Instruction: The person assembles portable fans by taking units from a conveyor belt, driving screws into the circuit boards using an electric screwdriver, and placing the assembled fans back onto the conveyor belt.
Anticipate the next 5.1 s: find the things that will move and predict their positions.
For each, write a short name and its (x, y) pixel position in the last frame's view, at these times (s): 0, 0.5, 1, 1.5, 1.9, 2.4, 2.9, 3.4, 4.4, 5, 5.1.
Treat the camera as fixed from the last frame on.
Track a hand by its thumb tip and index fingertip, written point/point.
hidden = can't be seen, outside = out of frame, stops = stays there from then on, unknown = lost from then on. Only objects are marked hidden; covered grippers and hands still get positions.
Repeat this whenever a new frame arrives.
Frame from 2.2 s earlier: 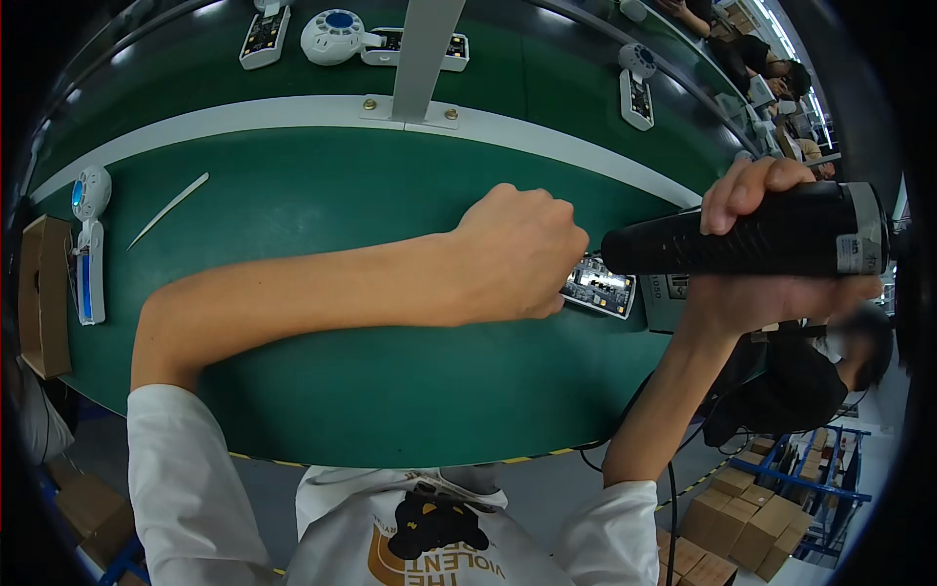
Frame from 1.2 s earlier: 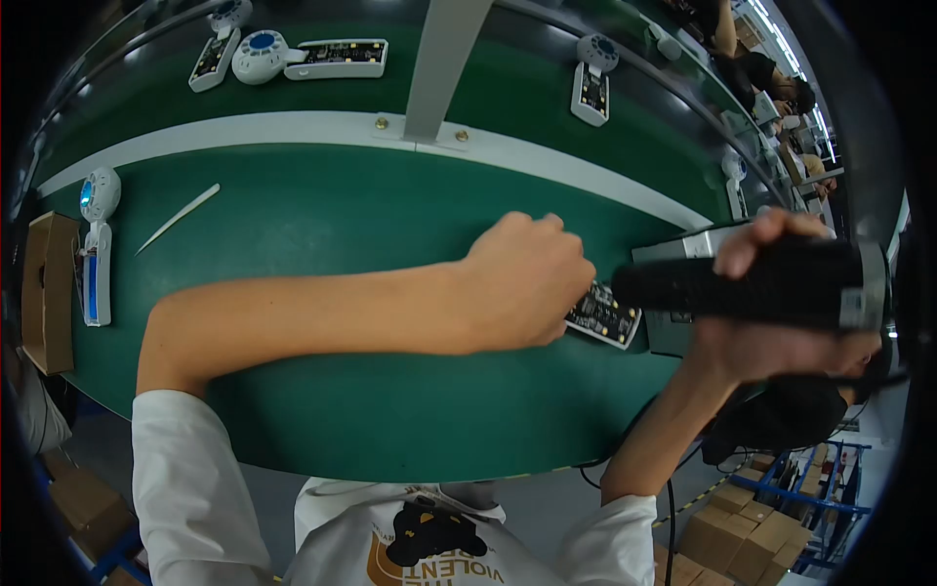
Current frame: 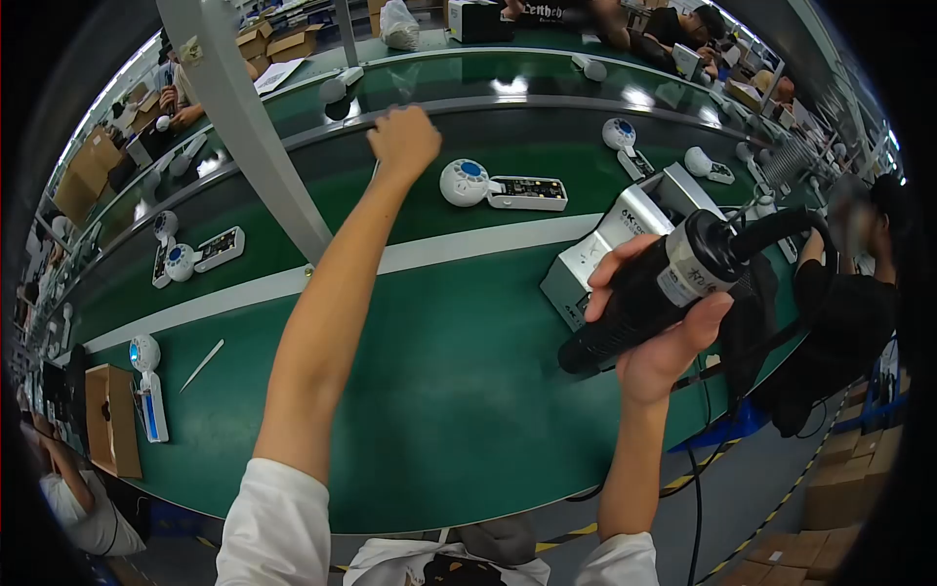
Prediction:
black electric screwdriver: (651, 293) (686, 288) (756, 200) (661, 257) (627, 256) (651, 260) (763, 221) (665, 264) (625, 244) (757, 213) (759, 216)
white portable fan with exposed circuit board: (379, 166) (428, 122) (534, 328) (545, 324) (544, 323) (552, 321) (556, 302) (551, 296) (548, 293) (548, 286) (549, 285)
left hand: (435, 134)/(413, 120) (458, 123)/(395, 57) (549, 293)/(508, 239) (558, 296)/(543, 263) (553, 293)/(541, 261) (561, 294)/(545, 262) (563, 280)/(547, 256) (555, 278)/(545, 246) (551, 270)/(538, 237) (537, 264)/(523, 234) (538, 263)/(523, 234)
right hand: (734, 314)/(612, 250) (770, 285)/(658, 236) (886, 258)/(770, 162) (812, 222)/(681, 166) (761, 199)/(630, 175) (789, 200)/(663, 175) (883, 206)/(800, 169) (796, 219)/(673, 183) (739, 178)/(622, 169) (883, 220)/(800, 174) (885, 223)/(805, 175)

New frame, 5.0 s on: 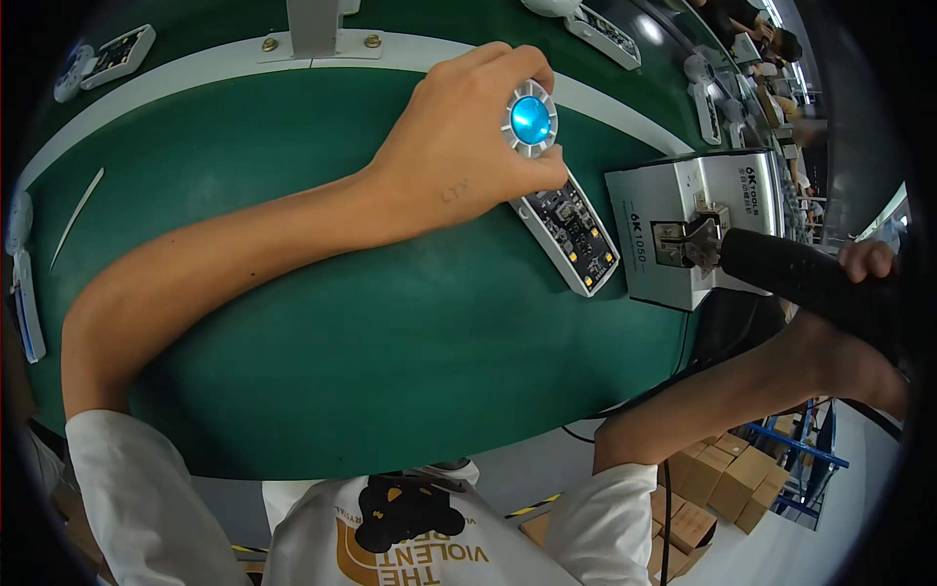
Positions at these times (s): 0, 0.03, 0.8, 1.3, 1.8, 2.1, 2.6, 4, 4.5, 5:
black electric screwdriver: (813, 278) (811, 280) (766, 308) (765, 305) (768, 296) (767, 292) (807, 304) (750, 362) (776, 368) (777, 346)
white portable fan with exposed circuit board: (552, 199) (554, 199) (558, 215) (559, 217) (557, 218) (556, 219) (557, 221) (557, 217) (540, 265) hidden
right hand: (884, 426)/(878, 317) (883, 427)/(878, 320) (849, 457)/(844, 308) (862, 420)/(841, 277) (870, 389)/(832, 265) (861, 396)/(838, 270) unknown

